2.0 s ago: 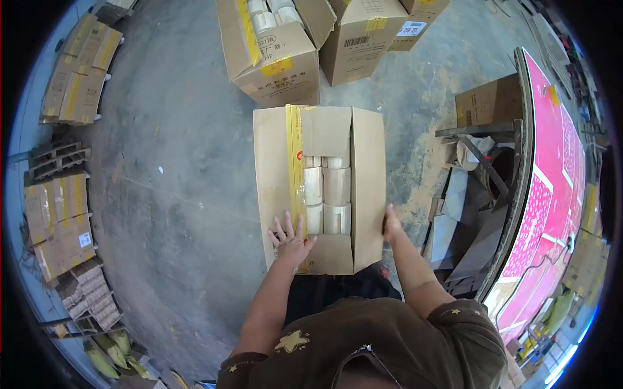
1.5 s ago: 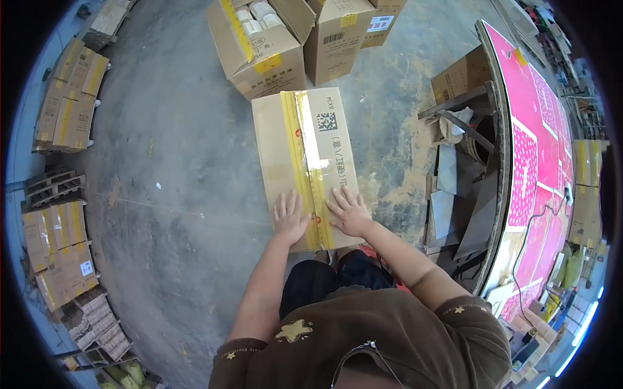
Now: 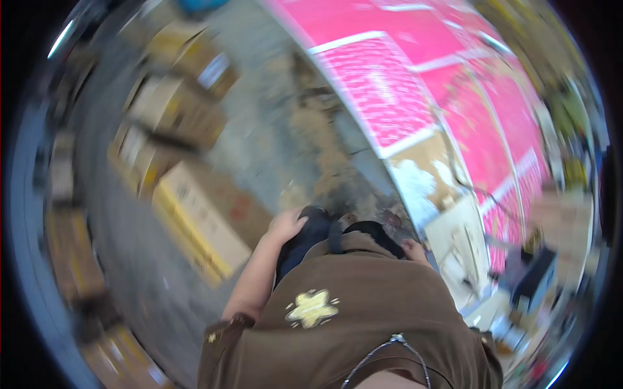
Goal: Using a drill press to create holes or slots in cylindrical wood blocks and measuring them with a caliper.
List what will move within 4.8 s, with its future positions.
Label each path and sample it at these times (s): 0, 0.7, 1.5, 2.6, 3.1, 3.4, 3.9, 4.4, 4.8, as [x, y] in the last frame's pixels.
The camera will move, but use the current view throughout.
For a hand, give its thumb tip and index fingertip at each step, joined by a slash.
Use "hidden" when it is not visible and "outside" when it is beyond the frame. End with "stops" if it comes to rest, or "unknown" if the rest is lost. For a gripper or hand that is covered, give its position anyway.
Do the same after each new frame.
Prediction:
stack of wooden cylinders: hidden [555, 272] [555, 272] [555, 272] [557, 270] [553, 266] [543, 282] [535, 285] [537, 256]
left hand: [305, 220]/[302, 208] [369, 179]/[381, 168] [433, 189]/[424, 193] [579, 294]/[586, 287] [577, 295]/[582, 289] [571, 284]/[579, 278] [564, 298]/[571, 296] [559, 303]/[569, 295] [560, 288]/[573, 282]
right hand: [399, 246]/[400, 241] [341, 302]/[343, 301] [471, 321]/[472, 320] [514, 281]/[516, 279] [527, 258]/[532, 265] [527, 255]/[531, 258] [519, 268]/[523, 271] [509, 271]/[514, 272] [496, 254]/[504, 253]

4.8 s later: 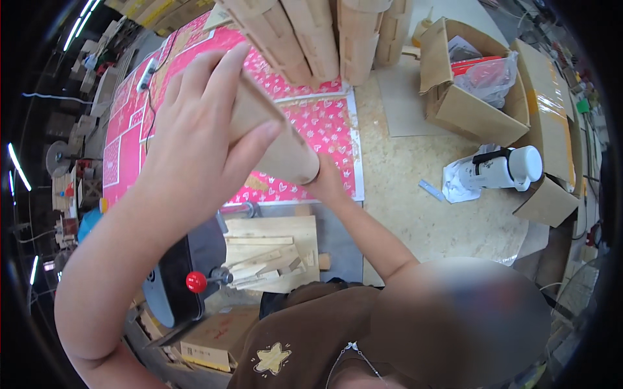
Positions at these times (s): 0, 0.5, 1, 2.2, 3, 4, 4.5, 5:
stack of wooden cylinders: [273, 131] [273, 134] [204, 125] stops
stack of wooden cylinders: [358, 41] [359, 17] [369, 16] [343, 151] [375, 115] [307, 146] stops
stack of wooden cylinders: [316, 41] [316, 41] [316, 41] [316, 41] [300, 6] [362, 33] [457, 172] [447, 172]
left hand: [260, 122]/[251, 38] [271, 142]/[238, 54] outside [345, 192]/[370, 74] [379, 214]/[346, 67] [367, 5]/outside [477, 136]/[496, 79] [452, 218]/[486, 137]
right hand: [298, 179]/[308, 157] [351, 81]/[379, 60] [342, 69]/[363, 51] [326, 184]/[347, 154] [319, 76]/[339, 51] [341, 103]/[359, 82] [379, 177]/[402, 151] [367, 200]/[379, 168]

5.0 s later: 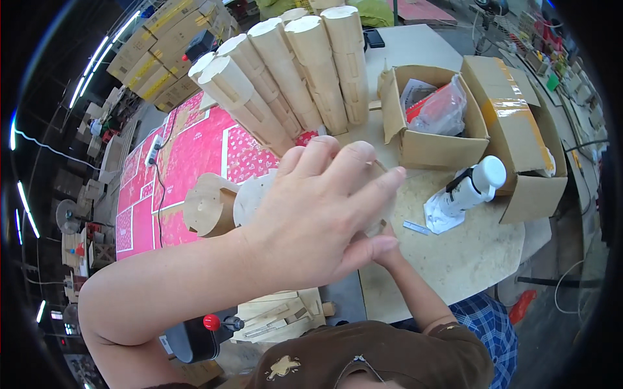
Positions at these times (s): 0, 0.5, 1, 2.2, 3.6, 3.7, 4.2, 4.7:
stack of wooden cylinders: [380, 209] [361, 213] stops
stack of wooden cylinders: [245, 107] [245, 107] [253, 102] [320, 119] [375, 299] [377, 308] [373, 279] [372, 270]
left hand: [383, 241]/[395, 175] [283, 61]/[266, 32] [240, 86]/[226, 59] [318, 98]/[297, 61] [429, 317]/[403, 252] [420, 323]/[394, 263] [390, 350]/[383, 311] outside
right hand: [355, 248]/[362, 219] [331, 155]/[333, 140] [282, 163]/[289, 135] [336, 180]/[347, 161] [379, 274]/[394, 252] [373, 275]/[387, 254] [370, 276]/[385, 255] [394, 323]/[470, 289]

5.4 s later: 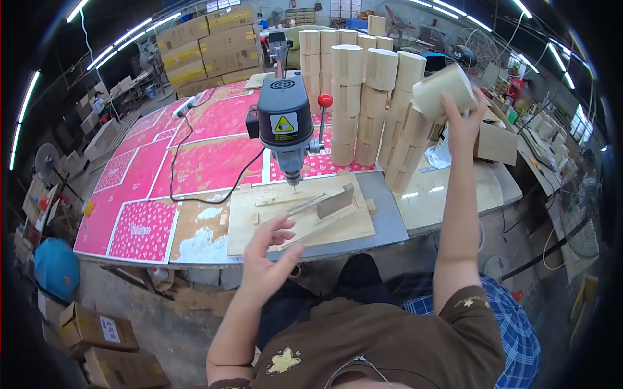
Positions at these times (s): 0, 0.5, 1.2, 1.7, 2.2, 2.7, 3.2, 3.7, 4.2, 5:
slotted wooden cylinder block: [444, 93] [312, 227] [284, 239] [236, 253] [271, 246] [305, 237] [306, 239] [304, 229] [294, 209] [291, 210]
wooden drilling jig: [316, 214] [316, 214] [316, 214] [306, 222] [318, 238] [319, 240] [318, 239] [316, 231] [307, 211] [316, 211]
left hand: [302, 249]/[284, 213] [314, 257]/[278, 234] [284, 261]/[268, 246] [211, 253]/[213, 248] [253, 242]/[256, 247] [268, 230]/[273, 233] [279, 221]/[287, 208] [292, 254]/[276, 230] [288, 232]/[274, 212] [282, 232]/[275, 218]
right hand: [444, 97]/[471, 87] [323, 232]/[328, 210] [307, 224]/[294, 222] [333, 206]/[337, 177] [342, 226]/[341, 215] [337, 237]/[338, 217] [339, 235]/[341, 218] [338, 227]/[339, 211] [326, 205]/[327, 189] [318, 94]/[329, 100]

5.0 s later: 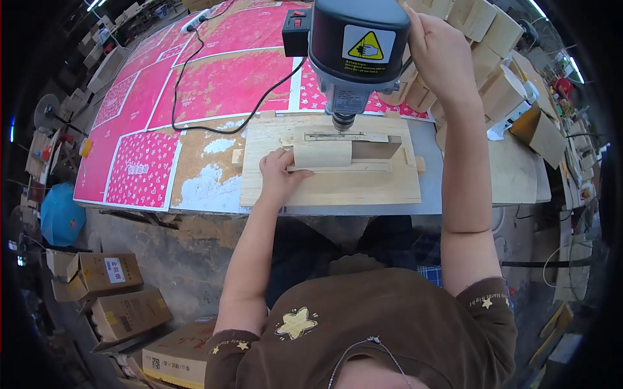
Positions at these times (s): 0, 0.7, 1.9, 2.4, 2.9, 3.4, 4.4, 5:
slotted wooden cylinder block: [322, 148] [322, 148] [343, 148] [342, 146] [282, 166] [303, 187] [322, 148] [321, 148]
wooden drilling jig: [352, 154] [350, 153] [364, 153] [370, 153] [351, 162] [351, 183] [351, 152] [351, 154]
drill press lever with red knob: [417, 34] [396, 148] [396, 151] [419, 26] [416, 27] [416, 27] [416, 27] [437, 63]
left hand: [309, 176]/[303, 157] [309, 176]/[303, 157] [329, 176]/[318, 157] [332, 171]/[320, 156] [277, 185]/[265, 178] [287, 173]/[283, 190] [310, 175]/[301, 152] [306, 175]/[301, 159]
right hand: [404, 15]/[412, 27] [380, 141]/[377, 133] [381, 140]/[380, 138] [404, 17]/[399, 21] [386, 160]/[392, 150] [383, 181]/[388, 168] [370, 138]/[374, 121] [420, 39]/[422, 56]

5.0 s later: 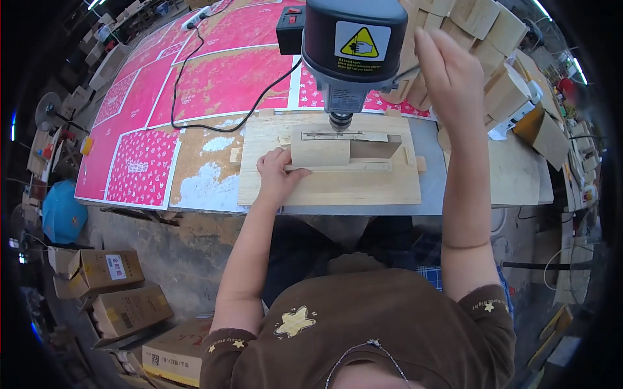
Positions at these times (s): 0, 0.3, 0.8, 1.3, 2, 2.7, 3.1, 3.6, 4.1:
slotted wooden cylinder block: [320, 147] [321, 148] [324, 148] [341, 148] [339, 148] [293, 166] [289, 187] [337, 158] [320, 147]
wooden drilling jig: [350, 153] [351, 153] [353, 152] [369, 154] [368, 154] [350, 165] [345, 183] [358, 164] [347, 152]
drill press lever with red knob: [438, 60] [413, 152] [437, 98] [439, 99] [430, 62] [416, 21] stops
left hand: [305, 174]/[300, 157] [307, 175]/[302, 152] [309, 174]/[302, 151] [326, 172]/[318, 153] [326, 174]/[317, 154] [283, 183]/[274, 170] [272, 175]/[265, 196] [321, 177]/[305, 163] [306, 176]/[298, 150]
right hand: [420, 36]/[422, 53] [396, 137]/[396, 138] [418, 87]/[419, 91] [417, 83]/[418, 94] [411, 47]/[411, 56] [391, 161]/[391, 146] [382, 178]/[383, 162] [382, 162]/[386, 144] [370, 141]/[373, 125]

